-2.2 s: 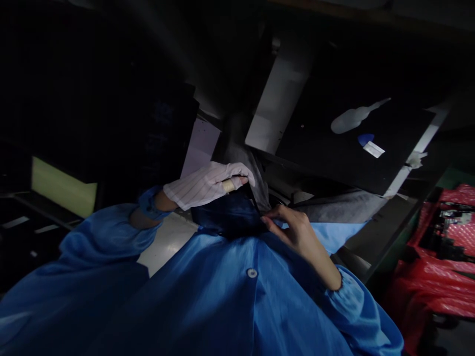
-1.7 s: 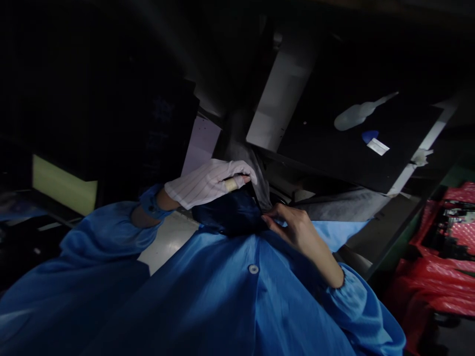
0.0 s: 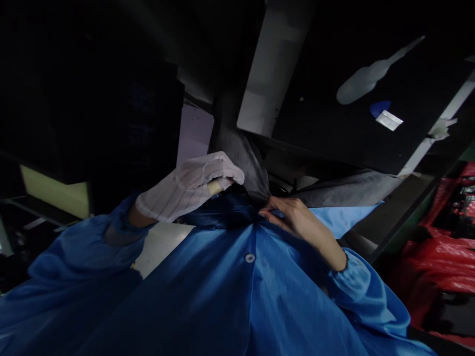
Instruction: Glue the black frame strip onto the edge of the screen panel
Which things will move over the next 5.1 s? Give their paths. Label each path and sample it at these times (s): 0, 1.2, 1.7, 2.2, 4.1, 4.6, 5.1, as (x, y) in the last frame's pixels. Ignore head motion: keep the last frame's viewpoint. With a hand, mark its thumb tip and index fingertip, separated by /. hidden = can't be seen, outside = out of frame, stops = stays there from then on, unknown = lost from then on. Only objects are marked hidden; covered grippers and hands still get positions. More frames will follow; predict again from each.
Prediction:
black glossy screen panel: (221, 208) (224, 200) (227, 202) (228, 204) (229, 199) (212, 191) (208, 190)
left hand: (230, 177)/(240, 186) (229, 168)/(239, 181) (241, 170)/(239, 180) (238, 172)/(240, 178) (241, 164)/(238, 175) (215, 139)/(226, 157) (203, 137)/(219, 156)

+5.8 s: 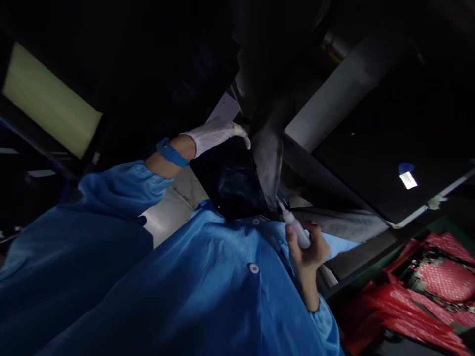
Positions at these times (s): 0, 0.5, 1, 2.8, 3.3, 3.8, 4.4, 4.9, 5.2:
black glossy screen panel: (231, 179) hidden hidden hidden hidden (231, 178) (233, 183) (241, 190) (249, 196)
translucent glue squeeze bottle: (295, 226) (282, 224) (282, 226) (283, 239) (285, 246) (287, 247) (383, 208) (404, 154) (401, 155)
right hand: (291, 225)/(292, 224) (275, 219)/(277, 219) (274, 222)/(276, 221) (276, 236)/(279, 232) (277, 241)/(280, 237) (281, 242)/(282, 238) (373, 208)/(382, 206) (387, 159)/(421, 154) (284, 222)/(293, 209)

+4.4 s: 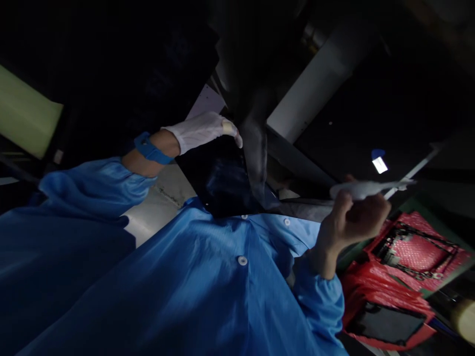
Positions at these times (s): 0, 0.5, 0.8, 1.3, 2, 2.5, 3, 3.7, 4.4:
black glossy screen panel: (218, 177) (226, 183) (234, 188) (236, 191) (236, 192) (237, 193) (237, 193) (235, 191) (232, 186)
translucent glue squeeze bottle: (358, 190) (375, 139) stops
left hand: (234, 132)/(237, 145) (254, 142)/(248, 160) (261, 153)/(258, 167) (266, 156)/(260, 169) (268, 159)/(263, 171) (271, 166)/(266, 175) (273, 167)/(267, 174) (269, 159)/(263, 168) (251, 150)/(249, 157)
right hand: (349, 191)/(358, 188) (361, 145)/(390, 138) (270, 211)/(279, 198) (260, 213)/(258, 218) (258, 213)/(256, 220) (258, 216)/(257, 223) (257, 219)/(256, 227) (257, 225)/(255, 234) (272, 222)/(271, 230)

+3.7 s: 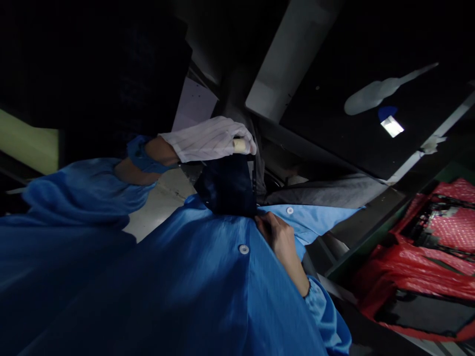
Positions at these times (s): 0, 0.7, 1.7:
black glossy screen panel: (226, 184) (215, 178) (208, 177)
left hand: (249, 143)/(250, 155) (225, 136)/(230, 145) (210, 131)/(213, 138)
right hand: (256, 216)/(257, 225) (268, 210)/(271, 220) (257, 209)/(258, 215)

